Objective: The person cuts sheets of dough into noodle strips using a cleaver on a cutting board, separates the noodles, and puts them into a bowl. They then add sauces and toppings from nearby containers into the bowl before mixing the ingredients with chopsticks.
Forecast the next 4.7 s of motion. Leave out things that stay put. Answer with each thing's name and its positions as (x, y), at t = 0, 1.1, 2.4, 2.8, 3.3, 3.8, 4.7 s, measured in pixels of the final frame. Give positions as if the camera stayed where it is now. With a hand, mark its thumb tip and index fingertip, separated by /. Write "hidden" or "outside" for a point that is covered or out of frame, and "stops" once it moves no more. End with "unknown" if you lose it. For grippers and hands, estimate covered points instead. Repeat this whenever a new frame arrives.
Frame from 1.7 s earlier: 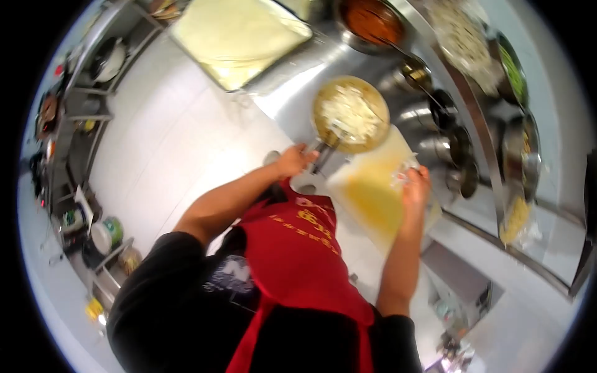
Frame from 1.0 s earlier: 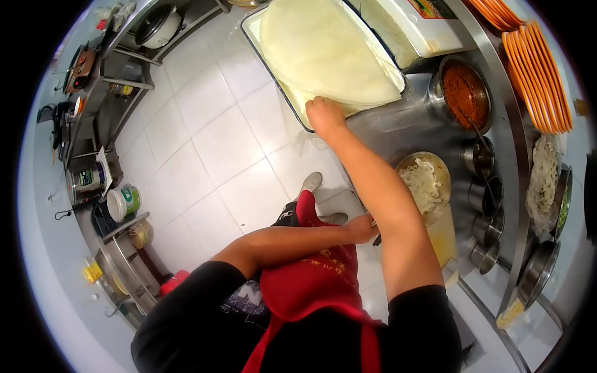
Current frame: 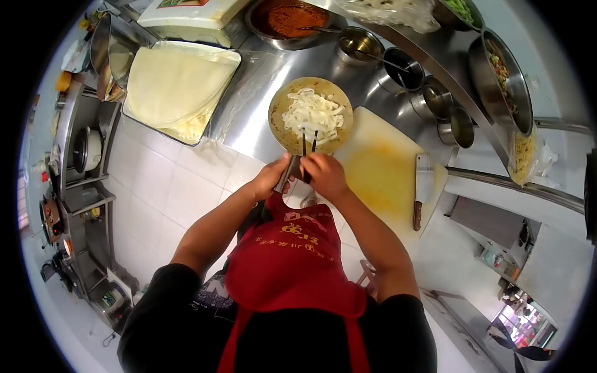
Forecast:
metal mixing pan with handle: (311, 116) (400, 148) (384, 153) (388, 154) (400, 149) (406, 144) (412, 140)
pair of black chopsticks: (308, 156) (431, 181) (405, 189) (406, 190) (419, 182) (426, 176) (432, 171)
left hand: (290, 156)/(294, 168) (370, 201)/(363, 194) (363, 198)/(355, 193) (362, 202)/(355, 192) (374, 195)/(368, 190) (381, 190)/(376, 184) (390, 185)/(384, 180)
right hand: (307, 167)/(303, 158) (435, 181)/(431, 179) (454, 137)/(455, 131) (456, 130)/(456, 126) (453, 124)/(451, 122) (464, 135)/(461, 132) (461, 127)/(458, 127)

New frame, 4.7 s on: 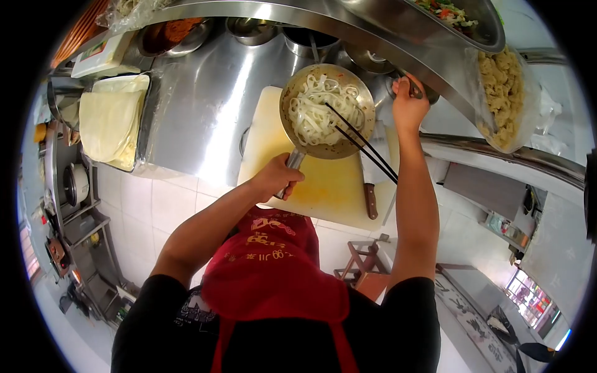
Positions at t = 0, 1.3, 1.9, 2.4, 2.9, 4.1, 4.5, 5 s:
metal mixing pan with handle: (327, 112) (328, 108) (327, 109) (328, 109) (315, 115) (314, 112) (310, 115) (304, 119)
pair of black chopsticks: (365, 147) (366, 141) (366, 142) (362, 138) (357, 150) (356, 146) (352, 148) (348, 149)
small steel ladle: (389, 67) (393, 67) (393, 72) (373, 99) (388, 65) (399, 66) stops
small steel sauce ladle: (314, 49) (314, 49) (314, 49) (314, 49) (314, 49) (373, 71) (360, 114) (337, 154)
left hand: (302, 177)/(295, 171) (305, 173)/(298, 168) (304, 173)/(298, 169) (306, 172)/(300, 168) (291, 182)/(287, 177) (293, 178)/(289, 174) (291, 181)/(286, 176) (288, 188)/(283, 183)
right hand: (404, 78)/(401, 78) (402, 78)/(404, 72) (418, 89)/(416, 86) (400, 144)/(404, 133) (399, 77)/(402, 74) (387, 92)/(384, 95) (390, 142)/(387, 145) (385, 174)/(388, 172)

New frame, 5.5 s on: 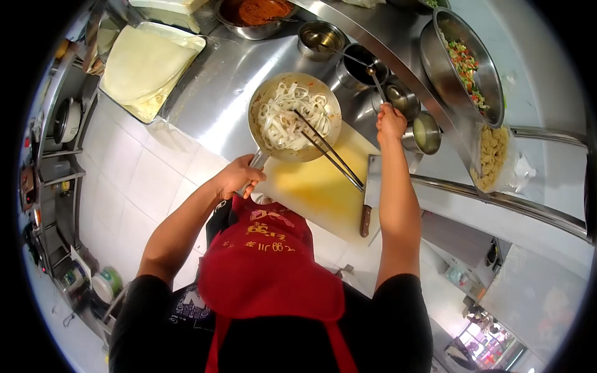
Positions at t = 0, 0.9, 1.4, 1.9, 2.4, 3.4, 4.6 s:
metal mixing pan with handle: (295, 117) (298, 109) stops
pair of black chopsticks: (330, 153) (326, 146) (322, 141) (322, 143) (322, 144) (327, 150) (325, 149)
long chili ladle: (285, 20) (349, 34) (322, 32) (324, 43) (330, 37) (335, 43) (335, 41)
left hand: (265, 176)/(262, 172) (262, 168)/(261, 162) (256, 160)/(252, 154) (252, 159)/(248, 154) (252, 158)/(249, 151) (257, 167)/(254, 160) (253, 164)/(250, 157)
right hand: (383, 103)/(382, 106) (373, 39)/(374, 42) (344, 59)/(344, 55) (356, 66)/(355, 66) (368, 69)/(363, 69) (358, 60)/(356, 59) (384, 78)/(381, 80)

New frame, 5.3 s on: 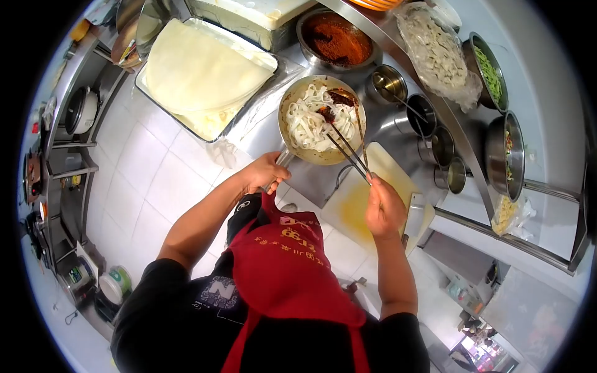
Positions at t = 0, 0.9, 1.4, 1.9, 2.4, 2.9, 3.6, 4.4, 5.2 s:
metal mixing pan with handle: (322, 120) (326, 132) (322, 123) (314, 117) (321, 122) (373, 176) (399, 191) (410, 197) (408, 196)
pair of black chopsticks: (350, 153) (363, 175) (350, 157) (340, 160) (348, 172) (398, 217) (417, 231) (423, 241) (424, 239)
long chili ladle: (357, 119) (346, 157) (355, 141) (363, 58) hidden hidden hidden hidden hidden
handful of chopped mixed vegetables: hidden hidden hidden hidden hidden (508, 143) (523, 163) (439, 193) (412, 188)
left hand: (289, 175)/(288, 167) (292, 191)/(289, 186) (286, 180)/(283, 173) (270, 168)/(272, 160) (270, 175)/(272, 167) (334, 235)/(332, 226) (360, 246)/(356, 238) (368, 242)/(363, 233) (366, 238)/(362, 230)
right hand: (374, 184)/(375, 177) (360, 202)/(362, 199) (376, 191)/(378, 184) (382, 69)/(383, 71) (507, 155)/(509, 150) (499, 141)/(506, 137) (518, 162)/(520, 156) (450, 193)/(452, 180) (395, 200)/(398, 195)

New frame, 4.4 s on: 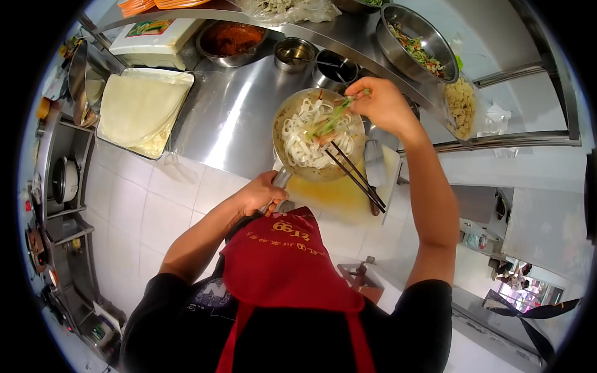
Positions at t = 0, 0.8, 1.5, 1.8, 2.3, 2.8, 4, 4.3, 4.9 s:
metal mixing pan with handle: (318, 134) (314, 134) (319, 129) (318, 131) (317, 131) (316, 132) (332, 136) (333, 137) (327, 138)
handful of chopped mixed vegetables: (337, 114) (315, 124) (318, 124) (316, 124) (313, 126) hidden hidden hidden hidden
handful of chopped mixed vegetables: hidden hidden hidden (406, 41) (444, 33) (318, 126) hidden hidden hidden
left hand: (286, 196)/(283, 190) (282, 192)/(280, 186) (287, 192)/(285, 185) (288, 194)/(284, 188) (284, 195)/(283, 190) (283, 192)/(280, 187) (302, 190)/(298, 186) (302, 191)/(298, 186) (297, 192)/(294, 188)
right hand: (348, 106)/(350, 94) (312, 147)/(316, 140) (424, 38)/(425, 29) (398, 37)/(403, 34) (442, 24)/(442, 21) (351, 104)/(352, 100) (454, 128)/(457, 125) (478, 101)/(479, 104) (446, 89)/(452, 84)

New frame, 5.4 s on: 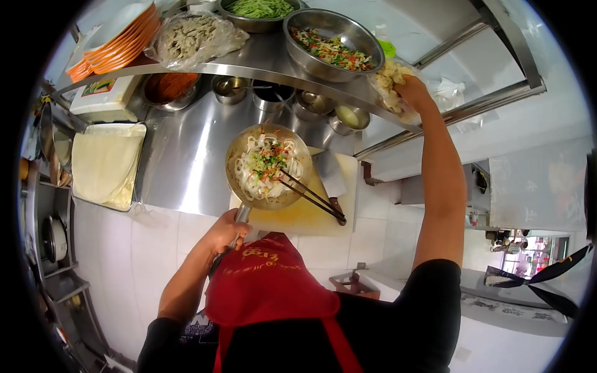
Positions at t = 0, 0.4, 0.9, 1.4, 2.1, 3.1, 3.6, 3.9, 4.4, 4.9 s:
pair of black chopsticks: (312, 197) (307, 199) (305, 204) (310, 203) (311, 198) (306, 205) (309, 204) (313, 201) (297, 186) (289, 190)
handful of pale gluten cubes: (397, 85) (416, 73) (282, 148) (253, 150) (250, 147) hidden hidden hidden hidden hidden
handful of pale gluten cubes: hidden hidden hidden hidden (411, 82) (271, 167) hidden hidden hidden hidden
right hand: (396, 83)/(399, 78) (407, 72)/(410, 70) (290, 146)/(288, 136) (361, 102)/(359, 96) (408, 74)/(408, 69) (320, 109)/(328, 108) (419, 137)/(420, 136) (311, 211)/(324, 189) (295, 175)/(293, 175) (285, 182)/(287, 179)

